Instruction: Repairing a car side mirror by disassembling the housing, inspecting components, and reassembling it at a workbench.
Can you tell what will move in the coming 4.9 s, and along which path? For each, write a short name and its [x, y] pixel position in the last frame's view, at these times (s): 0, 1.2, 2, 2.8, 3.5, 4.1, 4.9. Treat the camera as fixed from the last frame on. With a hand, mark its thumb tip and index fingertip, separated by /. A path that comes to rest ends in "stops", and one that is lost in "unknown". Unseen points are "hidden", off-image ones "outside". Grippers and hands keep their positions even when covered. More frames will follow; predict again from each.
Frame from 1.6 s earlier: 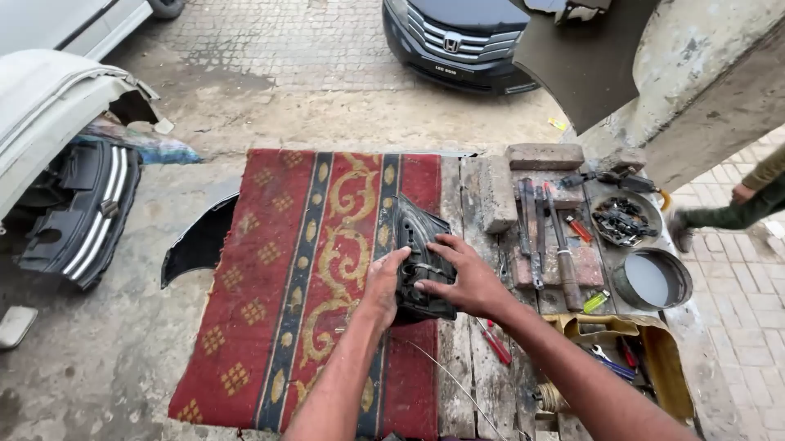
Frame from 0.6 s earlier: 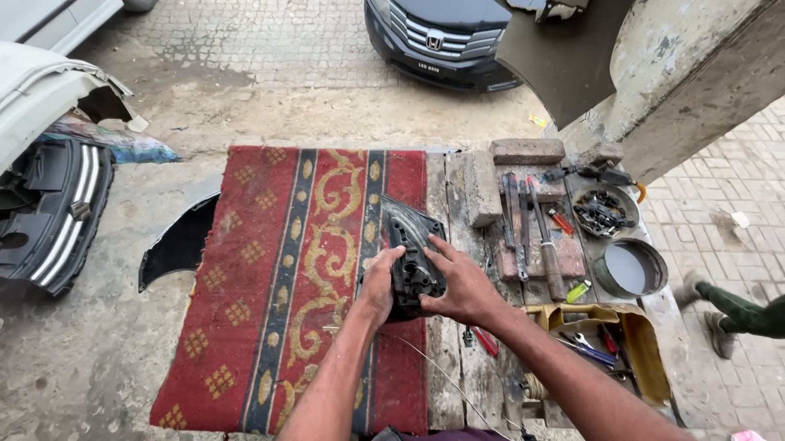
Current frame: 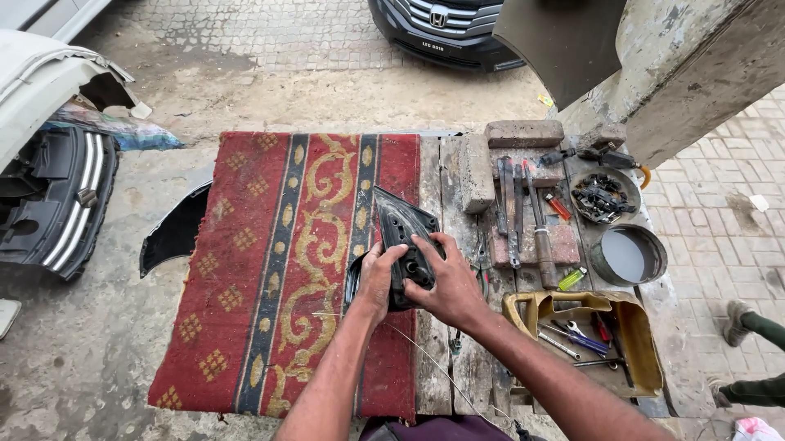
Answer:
black car side mirror: [399, 260] [410, 259] [397, 259] [396, 259] [395, 282] [396, 295] [401, 288]
left hand: [409, 248]/[406, 244] [404, 254]/[399, 255] [375, 239]/[372, 242] [397, 266]/[381, 244] [366, 228]/[371, 224] [384, 239]/[387, 238] [387, 232]/[372, 229]
right hand: [407, 290]/[412, 241] [439, 274]/[443, 264] [434, 274]/[435, 240] [437, 274]/[436, 241] [390, 259]/[383, 221] [396, 271]/[374, 248] [405, 255]/[404, 246]

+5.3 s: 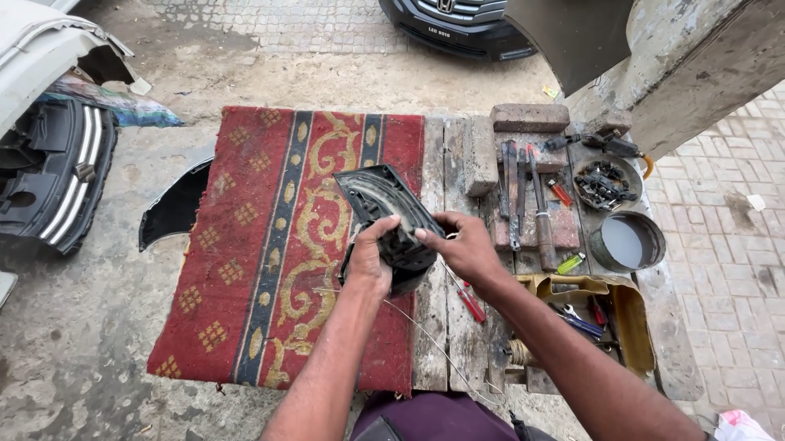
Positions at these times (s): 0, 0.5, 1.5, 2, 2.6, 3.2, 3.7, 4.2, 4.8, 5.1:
black car side mirror: [395, 235] [409, 230] [413, 228] [415, 237] [419, 241] [420, 239] [423, 243] [416, 228] [431, 233] [427, 232]
left hand: [407, 221]/[398, 218] [430, 237]/[409, 221] [449, 249]/[409, 203] [431, 258]/[415, 229] [381, 230]/[398, 221] [364, 243]/[380, 233] [360, 241]/[373, 230] [376, 237]/[392, 220] [415, 270]/[397, 287] [416, 259]/[417, 243]
right hand: [420, 234]/[428, 219] [431, 221]/[437, 207] [447, 199]/[447, 199] [434, 210]/[435, 205] [394, 272]/[395, 215] [393, 307]/[374, 218] [377, 307]/[363, 222] [393, 266]/[387, 210] [453, 248]/[445, 231] [441, 256]/[418, 241]

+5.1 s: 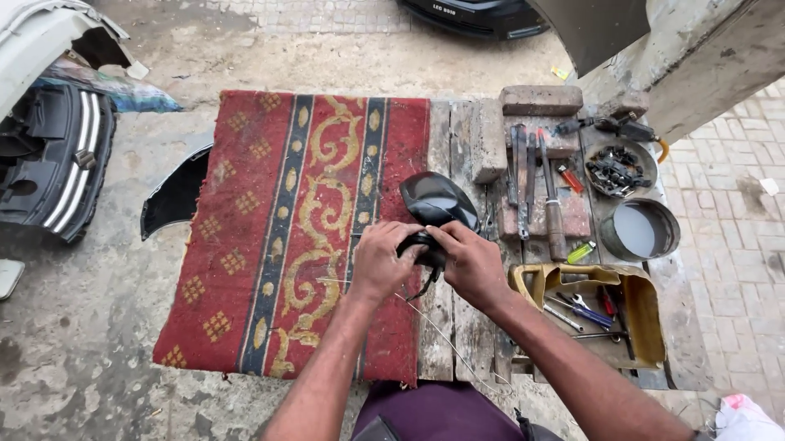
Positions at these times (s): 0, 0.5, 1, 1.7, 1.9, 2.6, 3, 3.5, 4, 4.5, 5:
black car side mirror: [434, 220] [432, 221] [425, 217] [423, 219] [427, 220] [432, 213] [447, 211] [445, 203] stops
left hand: [423, 248]/[424, 231] [427, 246]/[423, 236] [412, 214]/[406, 209] [415, 195]/[399, 202] [421, 195]/[401, 202] [415, 195]/[395, 188] [399, 189]/[392, 191] [420, 194]/[406, 189] [415, 189]/[411, 189] [414, 186]/[413, 187] [425, 189]/[418, 187]
right hand: [449, 245]/[425, 230] [442, 243]/[441, 240] [443, 224]/[438, 207] [449, 230]/[450, 198] [454, 227]/[457, 204] [453, 251]/[465, 195] [475, 250]/[493, 202] [469, 241]/[492, 198] stops

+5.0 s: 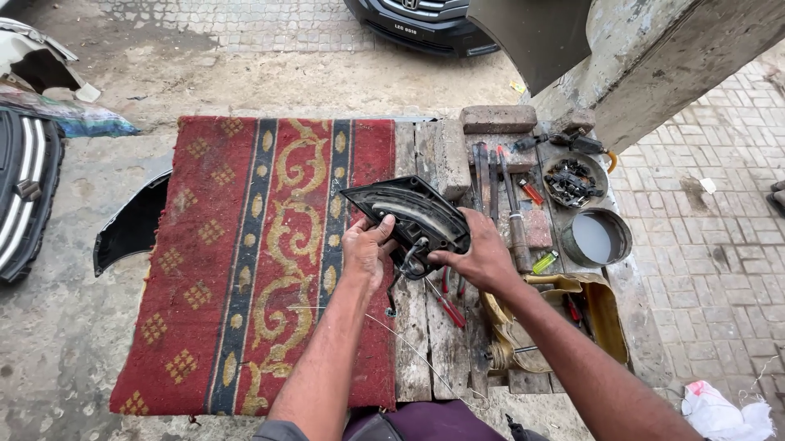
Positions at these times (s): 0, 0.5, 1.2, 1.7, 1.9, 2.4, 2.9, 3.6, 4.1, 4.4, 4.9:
black car side mirror: [412, 223] [410, 223] [409, 222] [415, 220] [412, 220] [404, 219] [410, 216] [421, 220] [407, 217] [413, 232] [433, 223]
left hand: [392, 215]/[385, 213] [424, 233]/[405, 217] [417, 231]/[399, 213] [414, 231]/[388, 239] [402, 224]/[398, 231] [397, 230]/[396, 233] [393, 208]/[391, 212] [334, 227]/[329, 239] [301, 205]/[330, 207] [293, 203]/[322, 201] [318, 206]/[356, 195]
right hand: [431, 262]/[456, 217] [437, 243]/[452, 216] [440, 255]/[450, 204] [432, 268]/[453, 207] [434, 258]/[453, 206] [416, 246]/[409, 220] [417, 241]/[412, 207] [467, 233]/[496, 195] [486, 222]/[493, 186] [495, 239]/[498, 203] [521, 230]/[519, 199]

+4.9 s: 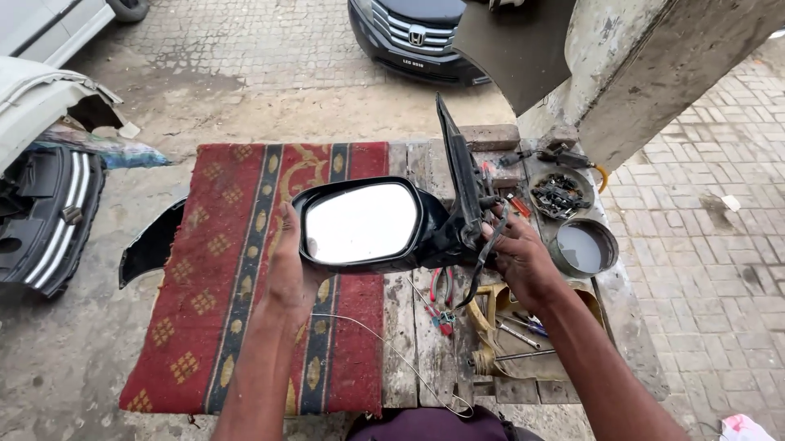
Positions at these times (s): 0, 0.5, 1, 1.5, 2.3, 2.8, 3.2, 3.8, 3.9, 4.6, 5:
black car side mirror: [396, 222] [371, 226] [353, 233] [379, 238] [388, 249] [387, 251] [393, 256] [401, 270] [405, 266] [405, 265] [397, 238]
left hand: [282, 201]/[325, 197] [255, 208]/[300, 203] [230, 209]/[288, 210] [289, 230]/[316, 220] [320, 260]/[323, 237] [316, 258]/[323, 234] [317, 243]/[332, 235] [338, 226]/[348, 250] [334, 224]/[346, 250] [336, 229]/[346, 245] [344, 265]/[325, 211]
right hand: [483, 230]/[486, 204] [454, 229]/[461, 205] [449, 246]/[458, 222] [458, 245]/[472, 225] [468, 253]/[478, 234] [473, 256]/[486, 238] [476, 248]/[473, 246] [471, 247]/[467, 266] [479, 245]/[475, 266] [482, 245]/[474, 257] [476, 235]/[480, 234]

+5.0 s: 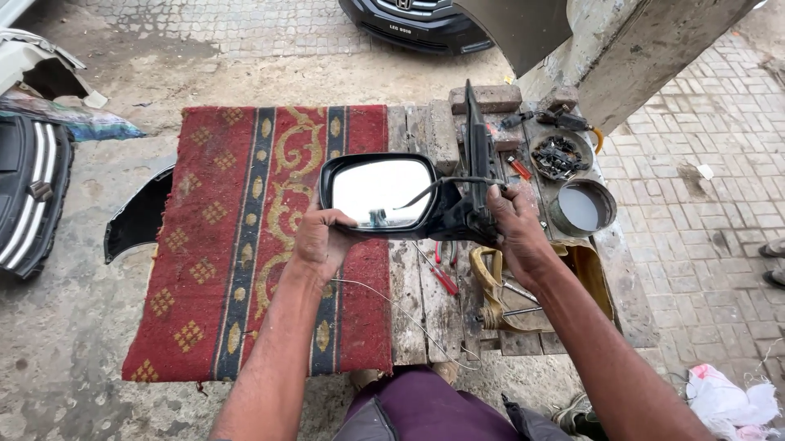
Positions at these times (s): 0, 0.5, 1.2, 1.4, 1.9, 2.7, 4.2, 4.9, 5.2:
black car side mirror: [411, 195] [411, 185] [421, 184] [416, 183] [411, 186] [416, 186] [412, 211] stops
left hand: [359, 222]/[335, 169] [349, 222]/[325, 176] [362, 231]/[349, 198] [356, 230]/[343, 193] [355, 227]/[333, 171] [351, 228]/[333, 184] [344, 194]/[335, 171] [331, 182]/[337, 180] [334, 182]/[340, 183]
right hand: [492, 190]/[492, 191] [523, 196]/[505, 175] [490, 210]/[507, 178] [487, 210]/[505, 176] [482, 214]/[502, 178] [482, 213]/[503, 177] [485, 189]/[485, 207] [502, 180]/[499, 207] [498, 185]/[494, 210]

